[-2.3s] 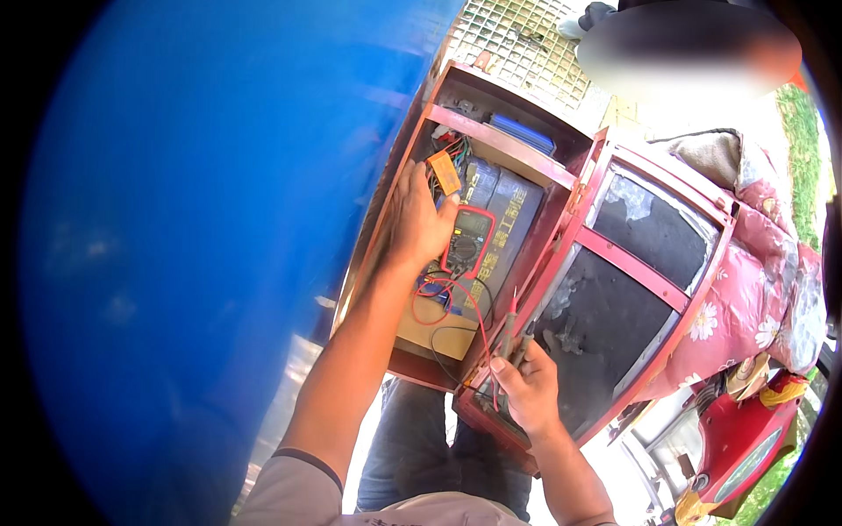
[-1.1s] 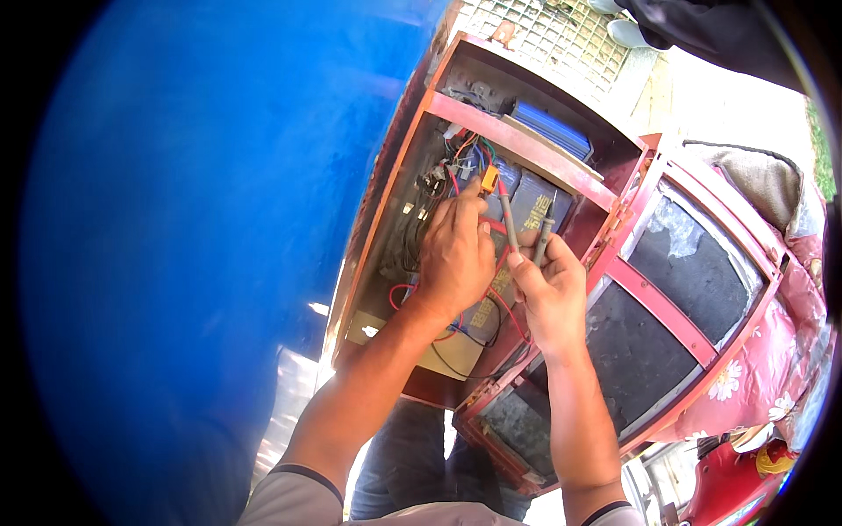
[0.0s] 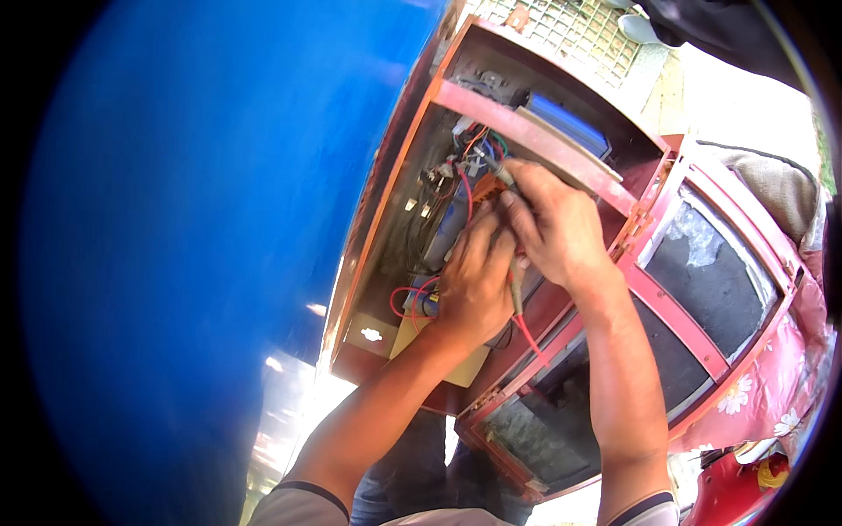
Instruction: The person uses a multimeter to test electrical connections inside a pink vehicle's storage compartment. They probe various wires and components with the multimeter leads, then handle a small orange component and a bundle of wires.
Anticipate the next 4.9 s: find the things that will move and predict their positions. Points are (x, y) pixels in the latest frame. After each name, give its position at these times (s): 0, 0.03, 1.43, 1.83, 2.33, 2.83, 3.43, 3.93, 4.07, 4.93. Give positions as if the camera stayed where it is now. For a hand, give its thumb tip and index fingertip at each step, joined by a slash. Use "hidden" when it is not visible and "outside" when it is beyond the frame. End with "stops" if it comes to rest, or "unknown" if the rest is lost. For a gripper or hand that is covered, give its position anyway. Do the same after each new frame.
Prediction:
gray test probe with red lead: (514, 270) (513, 269) (397, 237) (416, 222) (411, 224) (446, 200) (434, 178) (429, 180) (424, 180) (432, 178)
gray test probe with black lead: (510, 183) (509, 182) (521, 150) (522, 147) (490, 173) (480, 169) (491, 178) (481, 165) (483, 162) (499, 166)
orange terminal block: (487, 188) (487, 187) (493, 184) (470, 175) stops
orange plastic cover: hidden hidden (494, 181) (479, 183) (478, 185) (476, 178) (478, 181) (479, 184) (477, 184) (484, 187)
left hand: (523, 253)/(512, 215) (522, 252)/(512, 216) (411, 225)/(411, 204) (434, 206)/(442, 181) (430, 208)/(436, 187) (462, 184)/(446, 160) (464, 165)/(454, 158) (460, 160)/(454, 158) (458, 160)/(452, 158) (454, 154)/(455, 151)
right hand: (509, 199)/(505, 175) (508, 198)/(505, 173) (512, 175)/(505, 149) (516, 172)/(501, 141) (497, 192)/(483, 161) (476, 188)/(490, 168) (487, 194)/(501, 183) (486, 184)/(492, 167) (489, 181)/(489, 160) (492, 184)/(489, 174)

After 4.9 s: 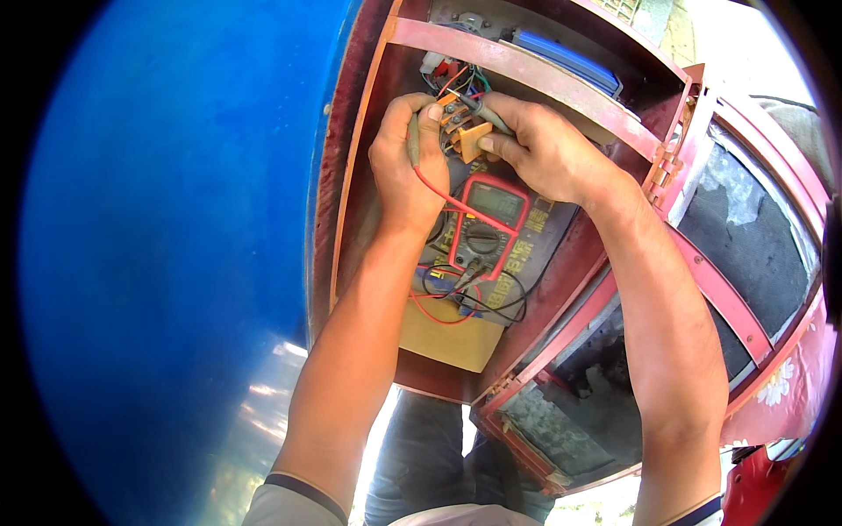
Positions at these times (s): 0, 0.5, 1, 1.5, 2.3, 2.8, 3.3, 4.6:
gray test probe with red lead: (413, 138) (414, 148) (426, 155) (397, 158) (404, 212) (403, 162) stops
gray test probe with black lead: (491, 117) (476, 131) (470, 126) (540, 138) (512, 189) (535, 191) (513, 181) hidden
orange plastic cover: (475, 142) (469, 138) (474, 130) (536, 126) (537, 137) stops
left hand: (435, 107)/(437, 105) (438, 114)/(439, 108) (440, 115)/(441, 106) (413, 118)/(408, 107) (429, 182)/(400, 142) (437, 144)/(424, 119) (432, 146)/(420, 121) (425, 144)/(418, 122)
right hand: (484, 138)/(480, 128) (467, 168)/(493, 125) (483, 157)/(489, 137) (545, 161)/(557, 142) (517, 221)/(526, 201) (541, 210)/(544, 188) (525, 197)/(523, 182) unknown

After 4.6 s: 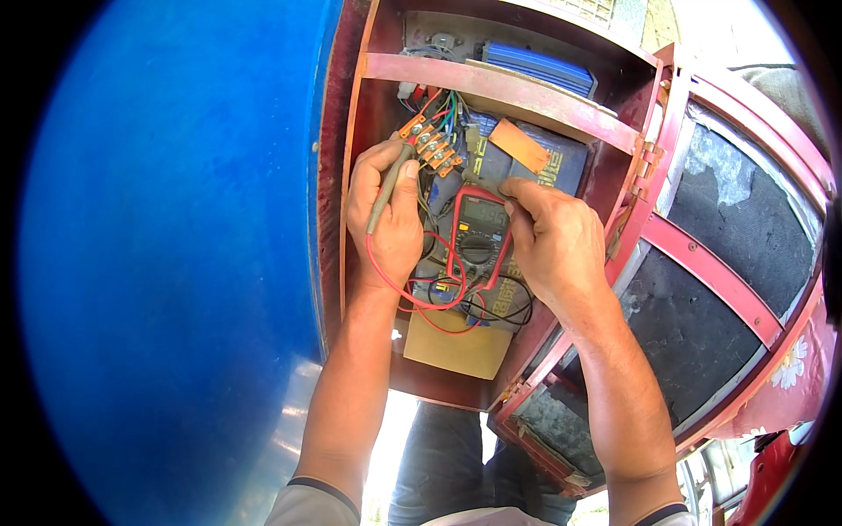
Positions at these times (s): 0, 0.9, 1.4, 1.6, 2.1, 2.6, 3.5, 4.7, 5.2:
gray test probe with red lead: (389, 184) (384, 189) (369, 190) (373, 193) (385, 198) (393, 206) (408, 209) (389, 162) (388, 151)
gray test probe with black lead: hidden (500, 191) (518, 167) (513, 166) (535, 206) (528, 198) (503, 171) (486, 151) (487, 150)
orange terminal block: (430, 145) (428, 146) (435, 147) (435, 147) (441, 147) (446, 151) (447, 146) (453, 156) (453, 156)
left hand: (413, 166)/(405, 146) (407, 165)/(405, 149) (385, 163)/(400, 148) (391, 160)/(408, 156) (412, 169)/(426, 160) (416, 175)/(435, 166) (432, 186)/(443, 185) (414, 143)/(406, 126) (411, 136)/(410, 123)

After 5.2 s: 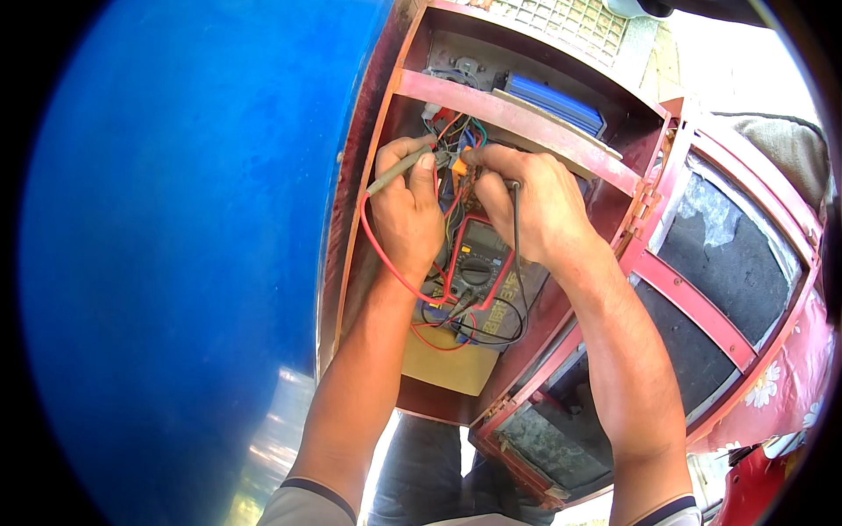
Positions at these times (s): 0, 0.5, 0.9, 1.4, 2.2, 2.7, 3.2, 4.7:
gray test probe with red lead: (400, 167) (399, 168) (398, 167) (398, 158) (395, 162) (394, 163) hidden (397, 237)

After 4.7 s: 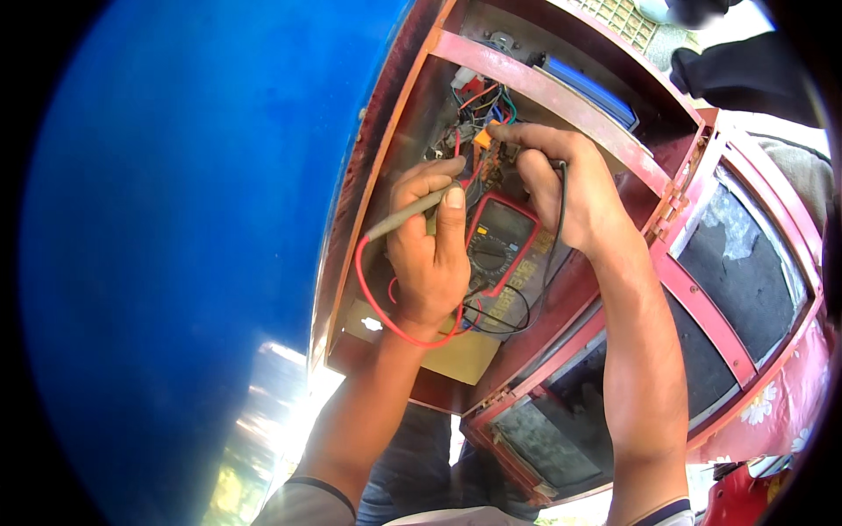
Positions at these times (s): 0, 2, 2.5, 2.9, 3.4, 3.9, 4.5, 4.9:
gray test probe with red lead: (413, 210) (533, 205) stops
gray test probe with black lead: (539, 158) (538, 175) (546, 186) stops
wire bundle with white connector: (450, 138) (469, 136) (463, 148) (454, 142) (466, 138) (460, 131) (457, 123) (454, 117)
left hand: (457, 192)/(453, 179) (442, 121)/(452, 134) (459, 168)/(450, 149) (454, 156)/(443, 153) (450, 173)/(450, 156) (440, 176)/(452, 163) (439, 165)/(438, 150) (439, 150)/(437, 147)
right hand: (524, 160)/(505, 144) (524, 181)/(514, 158) stops

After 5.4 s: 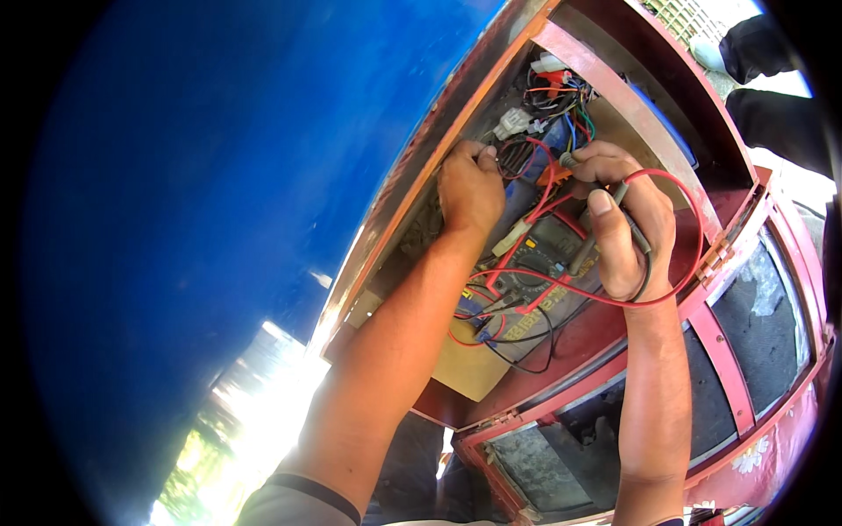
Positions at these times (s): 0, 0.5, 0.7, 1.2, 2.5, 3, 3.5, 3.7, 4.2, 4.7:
wire bundle with white connector: (513, 124) (508, 122) (503, 116) (508, 118) (522, 128) (500, 137) (506, 142) (507, 148) (521, 129) (515, 142)
left hand: (489, 149)/(485, 155) (489, 151)/(485, 145) (489, 150)/(483, 137) (490, 151)/(485, 139) (505, 148)/(497, 149) (484, 159)/(478, 156) (483, 161)/(478, 159) (485, 165)/(481, 163) (508, 151)/(501, 119) (501, 148)/(507, 117)

